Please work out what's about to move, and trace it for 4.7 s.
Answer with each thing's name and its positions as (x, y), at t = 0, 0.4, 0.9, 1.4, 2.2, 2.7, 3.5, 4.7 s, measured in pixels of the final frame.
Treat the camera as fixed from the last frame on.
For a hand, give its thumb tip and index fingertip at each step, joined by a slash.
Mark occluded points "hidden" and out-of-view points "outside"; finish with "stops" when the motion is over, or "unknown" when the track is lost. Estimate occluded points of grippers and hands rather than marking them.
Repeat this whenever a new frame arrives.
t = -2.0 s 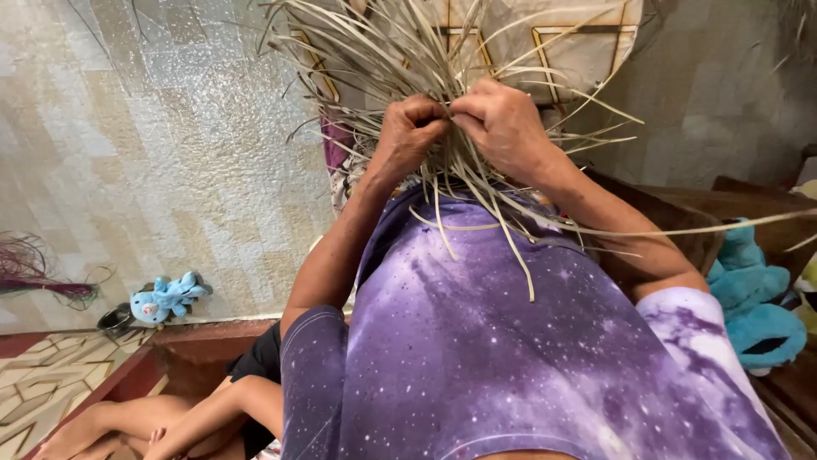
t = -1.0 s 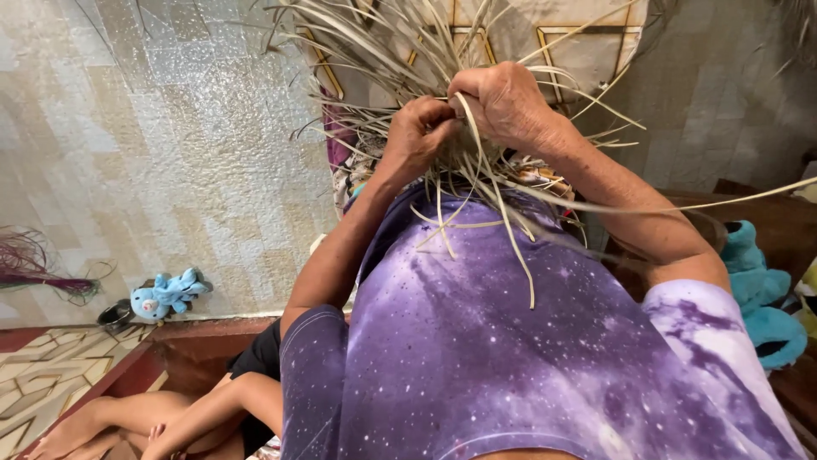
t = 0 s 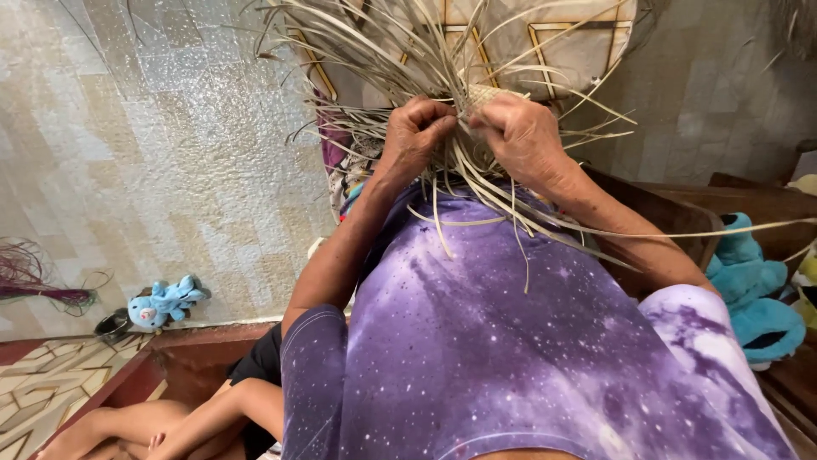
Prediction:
left hand: (457, 117)/(457, 115) (457, 117)/(458, 113) (454, 123)/(451, 126) (459, 116)/(462, 110) (463, 117)/(458, 118) (457, 119)/(446, 129) (455, 121)/(449, 124) (463, 98)/(454, 98)
right hand: (479, 126)/(473, 127) (467, 140)/(465, 141) (473, 94)/(445, 83) (469, 110)/(469, 107) (480, 134)/(479, 130) (480, 102)/(458, 85) (455, 95)/(462, 93) (464, 157)/(475, 164)

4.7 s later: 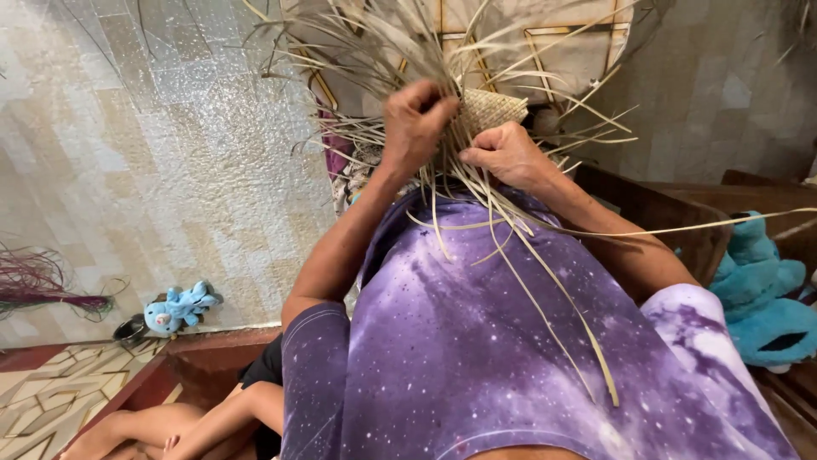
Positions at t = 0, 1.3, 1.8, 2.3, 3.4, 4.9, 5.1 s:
partly woven straw piece with loose strands: (467, 118) (467, 112) (459, 110) (462, 106) (464, 112) (442, 108) (443, 108)
left hand: (458, 101)/(450, 101) (465, 114)/(453, 112) (456, 108)/(452, 105) (458, 108)/(452, 104) (465, 114)/(450, 126) (443, 107)/(441, 109) (446, 114)/(458, 110)
right hand: (462, 159)/(473, 166) (463, 154)/(479, 162) (467, 104)/(454, 92) (471, 109)/(467, 100) (464, 136)/(469, 137) (444, 88)/(447, 107) (434, 92)/(455, 100)

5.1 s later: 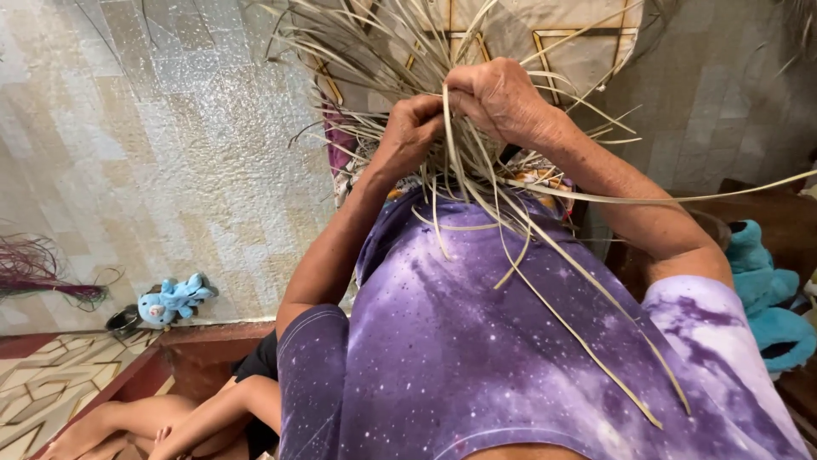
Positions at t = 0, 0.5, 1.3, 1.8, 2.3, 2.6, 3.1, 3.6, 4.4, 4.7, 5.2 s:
partly woven straw piece with loose strands: (451, 110) (456, 112) (467, 112) (467, 110) (463, 113) (469, 111) (472, 113) (467, 112) (469, 112) stops
left hand: (454, 116)/(466, 113) (454, 116)/(458, 121) (459, 112)/(460, 107) (456, 113)/(453, 117) (463, 113)/(464, 107) (461, 108)/(464, 111) (463, 112)/(462, 114) (452, 119)/(456, 118) (461, 112)/(464, 108) (471, 108)/(461, 120) (461, 105)/(456, 110)
right hand: (443, 94)/(463, 103) (455, 132)/(456, 136) (476, 127)/(472, 126) (478, 90)/(449, 76) (462, 110)/(464, 105) (466, 134)/(477, 134) (478, 136)/(482, 133) (479, 117)/(460, 118) (467, 105)/(467, 96) (471, 116)/(503, 123) (490, 112)/(490, 139)

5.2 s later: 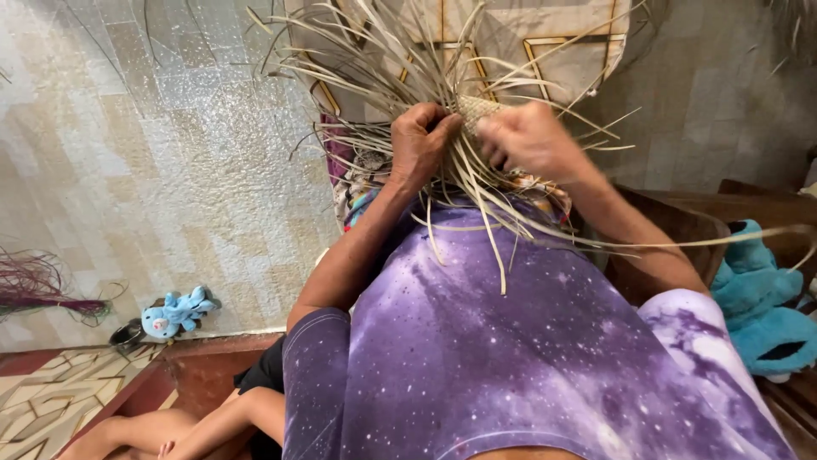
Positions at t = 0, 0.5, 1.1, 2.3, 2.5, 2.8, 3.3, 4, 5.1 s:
partly woven straw piece with loose strands: (467, 118) (466, 122) (464, 121) (457, 123) (456, 124) (457, 125) (455, 120) (451, 122) (445, 118)
left hand: (454, 114)/(449, 119) (418, 55)/(420, 55) (457, 124)/(448, 122) (455, 119)/(444, 113) (453, 108)/(449, 121) (447, 110)/(445, 110) (478, 202)/(475, 200) (442, 128)/(441, 124) (442, 118)/(441, 122)
right hand: (481, 120)/(483, 146) (459, 156)/(466, 160) (458, 158)/(466, 163) (460, 117)/(455, 114) (455, 120)/(458, 116) (443, 156)/(437, 143) (461, 135)/(464, 143) (459, 133)/(459, 137) (442, 98)/(450, 106)

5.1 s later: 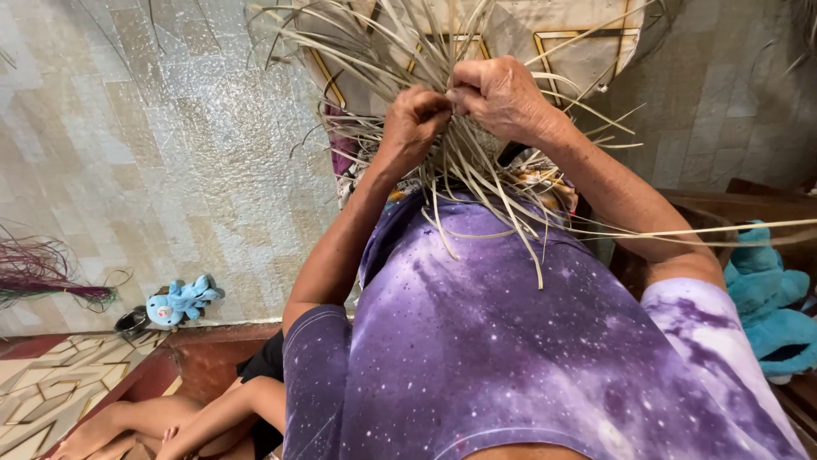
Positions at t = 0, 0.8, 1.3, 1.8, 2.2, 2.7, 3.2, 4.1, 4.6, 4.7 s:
partly woven straw piece with loose strands: (453, 112) (461, 113) (465, 114) (463, 114) (462, 115) (471, 113) (467, 115) (465, 112) (473, 112) (474, 112)
left hand: (450, 112)/(449, 116) (453, 113)/(457, 124) (462, 112)/(459, 111) (455, 116)/(450, 131) (453, 115)/(458, 116) (465, 114)/(464, 115) (453, 121)/(455, 121) (465, 111)/(459, 122) (468, 108)/(466, 116) (472, 114)/(457, 125)
right hand: (451, 92)/(459, 100) (475, 136)/(474, 136) (481, 124)/(465, 121) (465, 102)/(460, 105) (470, 124)/(475, 130) (477, 136)/(475, 144) (478, 113)/(461, 110) (474, 104)/(479, 112) (624, 58)/(503, 139) (571, 30)/(505, 86)

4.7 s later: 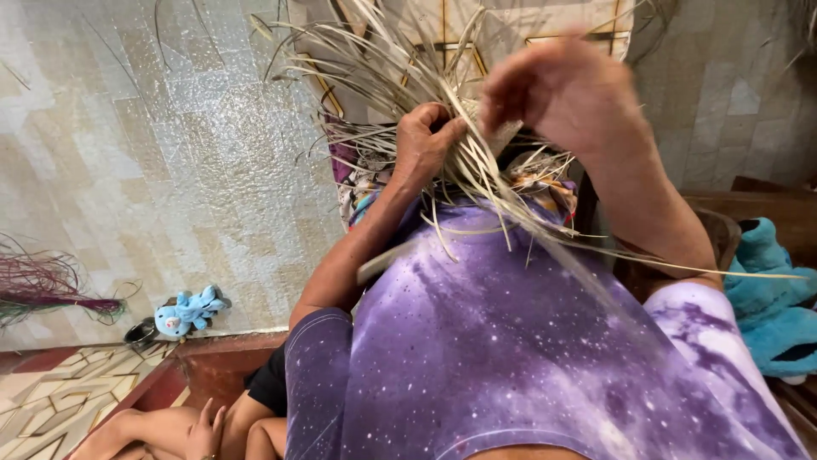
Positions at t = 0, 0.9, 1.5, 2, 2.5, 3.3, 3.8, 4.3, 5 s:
partly woven straw piece with loose strands: (468, 118) (460, 118) (459, 119) (457, 120) (458, 127) (453, 127) (440, 123) (443, 121) (447, 126)
left hand: (467, 120)/(452, 131) (468, 113)/(458, 110) (467, 113)/(455, 104) (455, 115)/(449, 110) (453, 101)/(441, 127) (442, 128)/(445, 131) (436, 136)/(439, 142) (441, 121)/(432, 121) (454, 123)/(448, 134)
right hand: (551, 38)/(490, 93) (462, 135)/(454, 107) (466, 125)/(452, 99) (462, 106)/(455, 103) (452, 113)/(449, 107) (461, 156)/(466, 146) (441, 118)/(434, 115) (439, 112)/(441, 108) (445, 123)/(447, 134)

